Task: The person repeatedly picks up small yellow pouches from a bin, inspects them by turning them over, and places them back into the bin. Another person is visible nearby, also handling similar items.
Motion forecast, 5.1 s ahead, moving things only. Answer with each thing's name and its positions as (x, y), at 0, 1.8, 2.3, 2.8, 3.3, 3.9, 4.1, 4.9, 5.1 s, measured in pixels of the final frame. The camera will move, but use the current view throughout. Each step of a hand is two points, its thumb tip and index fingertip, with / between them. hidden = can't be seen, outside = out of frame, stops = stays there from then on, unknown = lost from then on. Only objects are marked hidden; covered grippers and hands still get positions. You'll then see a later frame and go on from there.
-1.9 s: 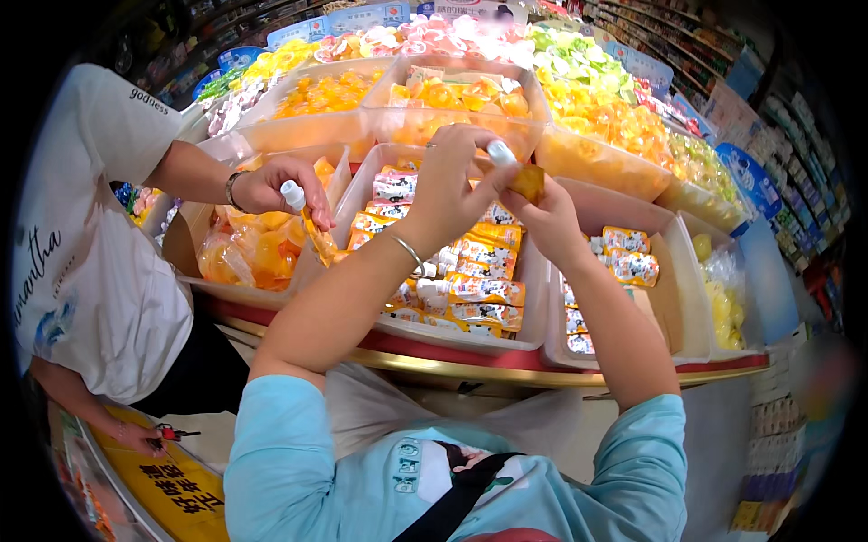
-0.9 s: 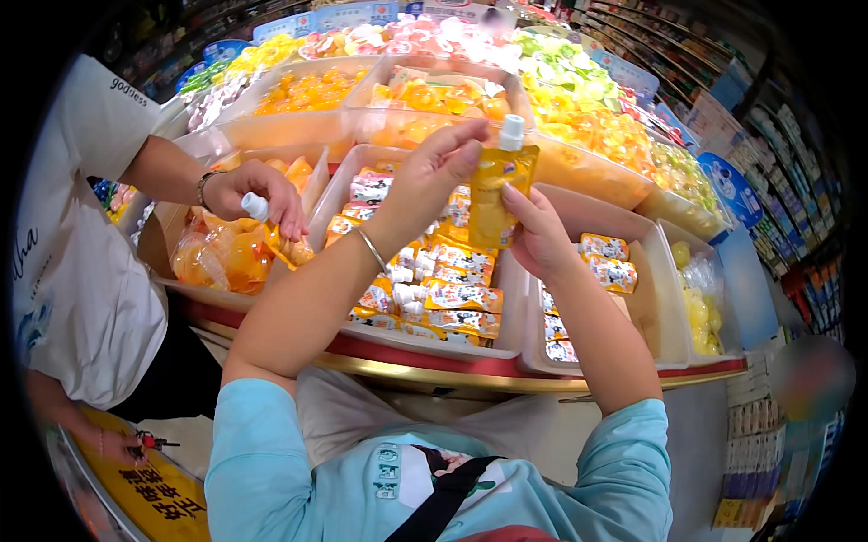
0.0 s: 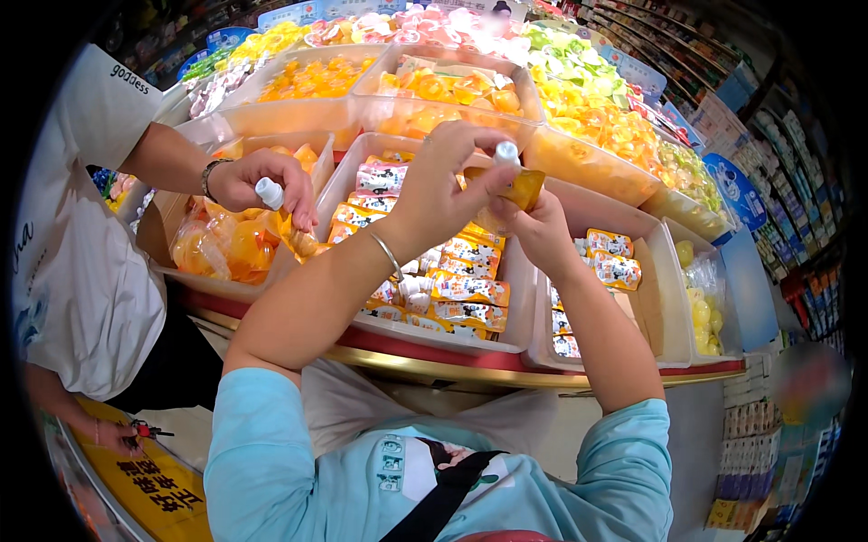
yellow spouted pouch with cow print: (506, 186) (577, 213) (629, 301) (616, 286) (623, 290) stops
yellow spouted pouch with cow print: (465, 289) (465, 289) (465, 289) (465, 289) (465, 289) (478, 197) (493, 171) stops
left hand: (510, 176)/(497, 146) (459, 229)/(466, 218) (455, 230)/(458, 211) (452, 268)/(447, 245) (465, 316)/(462, 279) (480, 163)/(489, 189) (481, 144)/(487, 151) (512, 166)/(517, 156) (512, 172)/(516, 157)
right hand: (491, 201)/(484, 188) (586, 220)/(590, 203) (629, 293)/(630, 285) (614, 306)/(612, 275) (580, 252)/(583, 233) (508, 200)/(508, 190) (521, 177)/(514, 177) (503, 191)/(491, 178) (498, 196)/(490, 178)

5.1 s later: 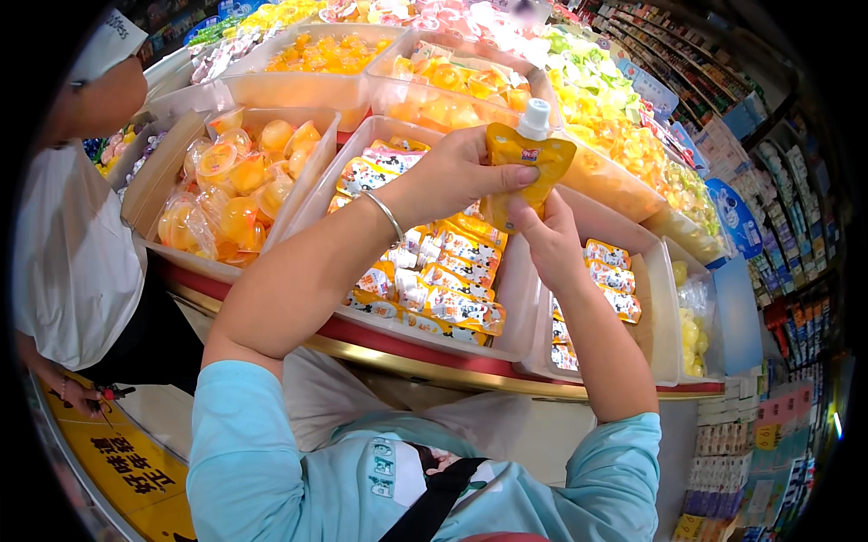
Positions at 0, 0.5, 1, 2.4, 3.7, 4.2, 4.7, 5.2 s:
yellow spouted pouch with cow print: (525, 169) (537, 197) (548, 205) (541, 215) (526, 175) (540, 169) (599, 203) (613, 329)
left hand: (534, 175)/(536, 160) (538, 199)/(553, 169) (537, 204)/(555, 181) (549, 214)/(567, 187) (514, 158)/(517, 161) (516, 165)/(519, 179) (486, 195)/(488, 184) (492, 215)/(494, 205)
right hand: (513, 198)/(505, 178) (510, 208)/(505, 178) (509, 213)/(504, 177) (514, 208)/(508, 181) (537, 176)/(525, 177) (558, 169)/(537, 169) (588, 197)/(587, 186) (618, 328)/(622, 309)

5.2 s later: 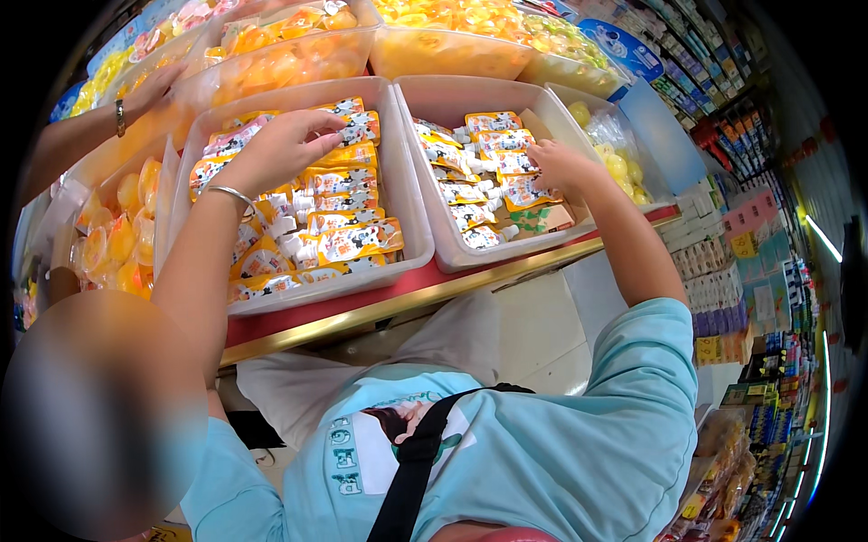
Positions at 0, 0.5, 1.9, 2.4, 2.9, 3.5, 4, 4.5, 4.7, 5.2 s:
yellow spouted pouch with cow print: (355, 241) (359, 241) (294, 64) (300, 70) (292, 95) (270, 99) (270, 98) (271, 99) (292, 83) (287, 83)
left hand: (339, 138)/(341, 128) (341, 232)/(344, 205) (272, 49)/(291, 44) (276, 35)/(319, 31) (280, 34)/(318, 37) (258, 35)/(293, 36) (251, 32)/(288, 34) (255, 33)/(295, 33) (289, 42)/(316, 46) (295, 47)/(313, 53)
right hand: (537, 188)/(533, 168) (526, 188)/(532, 173) (348, 119)/(330, 79) (318, 130)/(308, 118) (315, 131)/(300, 126) (309, 163)/(304, 149) (311, 157)/(300, 147) (315, 139)/(299, 145) (325, 125)/(311, 128) (324, 118)/(307, 118)

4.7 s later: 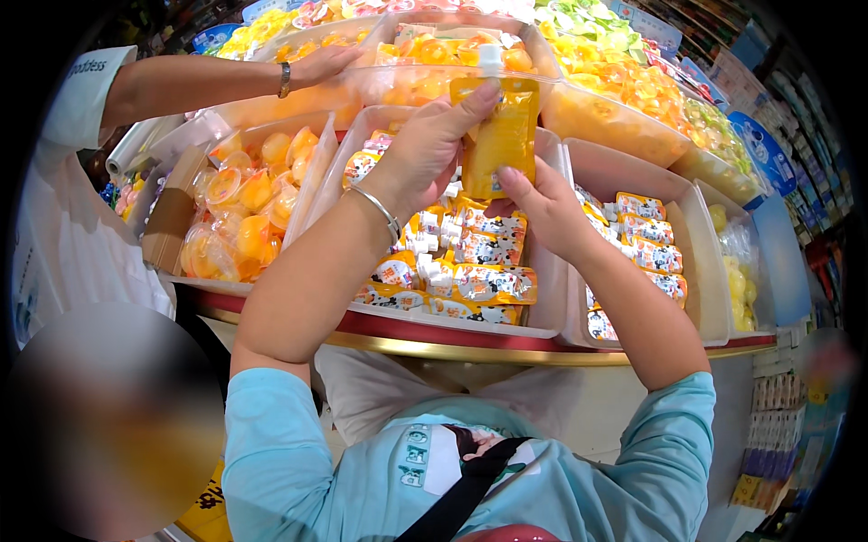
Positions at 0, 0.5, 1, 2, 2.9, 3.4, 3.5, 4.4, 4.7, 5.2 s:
yellow spouted pouch with cow print: (496, 135) (493, 134) (530, 113) (553, 124) (645, 224) (650, 307) (650, 305) hidden hidden hidden
yellow spouted pouch with cow print: (492, 283) (492, 283) (492, 283) (492, 283) (492, 283) (499, 283) (500, 282) (501, 138) (548, 118) (491, 123)
left hand: (487, 81)/(507, 91) (491, 88)/(504, 96) (528, 146)/(523, 135) (531, 158)/(524, 145) (498, 239)/(495, 217) (493, 281)/(494, 258) (493, 286)/(490, 262) (487, 111)/(491, 121) (471, 95)/(497, 139) (471, 77)/(487, 87)
right hand: (500, 172)/(483, 167) (503, 167)/(483, 157) (521, 154)/(514, 138) (579, 118)/(560, 112) (636, 258)/(648, 214) (659, 319)/(658, 283) (659, 320)/(656, 281) (533, 117)/(523, 115) (545, 132)/(556, 111) (492, 157)/(487, 148)

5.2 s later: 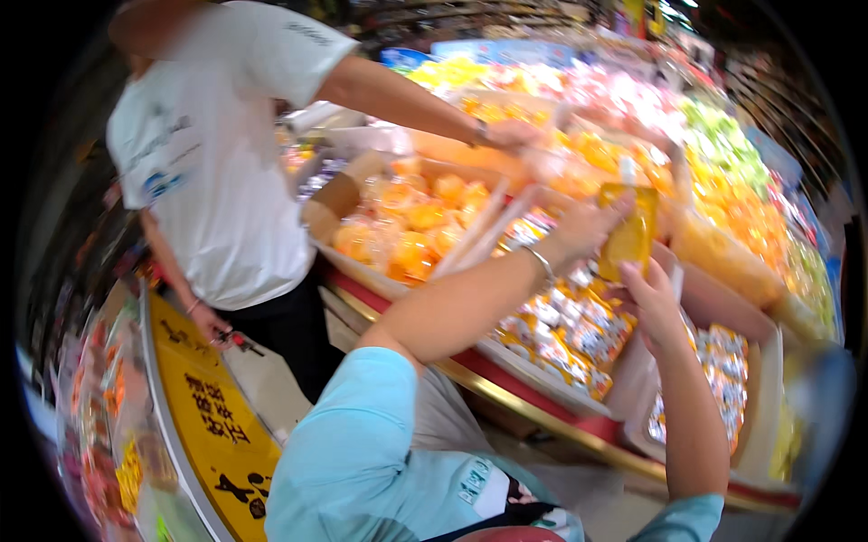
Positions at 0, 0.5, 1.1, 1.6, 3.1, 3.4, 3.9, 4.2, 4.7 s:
yellow spouted pouch with cow print: (627, 230) (624, 234) (616, 237) (616, 239) (660, 220) (663, 240) (648, 213) (673, 257) (740, 297)
left hand: (620, 188)/(631, 198) (606, 170)/(639, 190) (602, 166)/(637, 186) (605, 168)/(638, 187) (641, 245)/(646, 242) (637, 249)/(646, 255) (632, 240)/(623, 234) (641, 314)/(653, 293) (603, 328)/(609, 308)
right hand: (620, 259)/(617, 250) (605, 270)/(597, 268) (643, 251)/(604, 252) (641, 252)/(602, 255) (657, 238)/(641, 238) (673, 236)/(661, 225) (658, 238)/(666, 228) (668, 240)/(664, 240) (777, 266)/(730, 256)

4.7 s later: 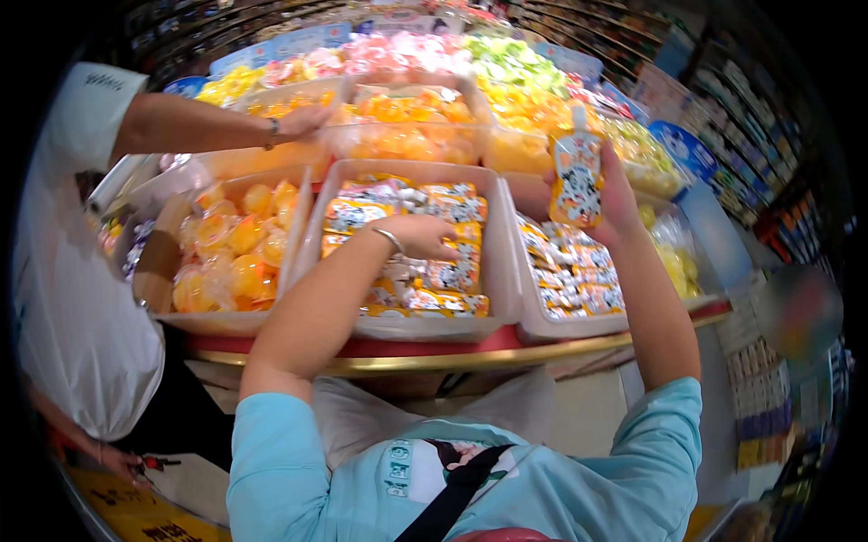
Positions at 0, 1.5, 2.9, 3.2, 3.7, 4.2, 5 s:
yellow spouted pouch with cow print: (576, 176) (605, 291) (606, 312) (603, 314) (607, 313) (611, 320) hidden
left hand: (458, 259)/(454, 240) (436, 249)/(432, 241) (432, 247)/(432, 239) unknown
right hand: (602, 142)/(553, 150) (611, 307)/(605, 271) (626, 310)/(628, 305) (618, 317)/(621, 307) (626, 304)/(619, 298) (610, 312)/(603, 310) (599, 302)/(599, 298)

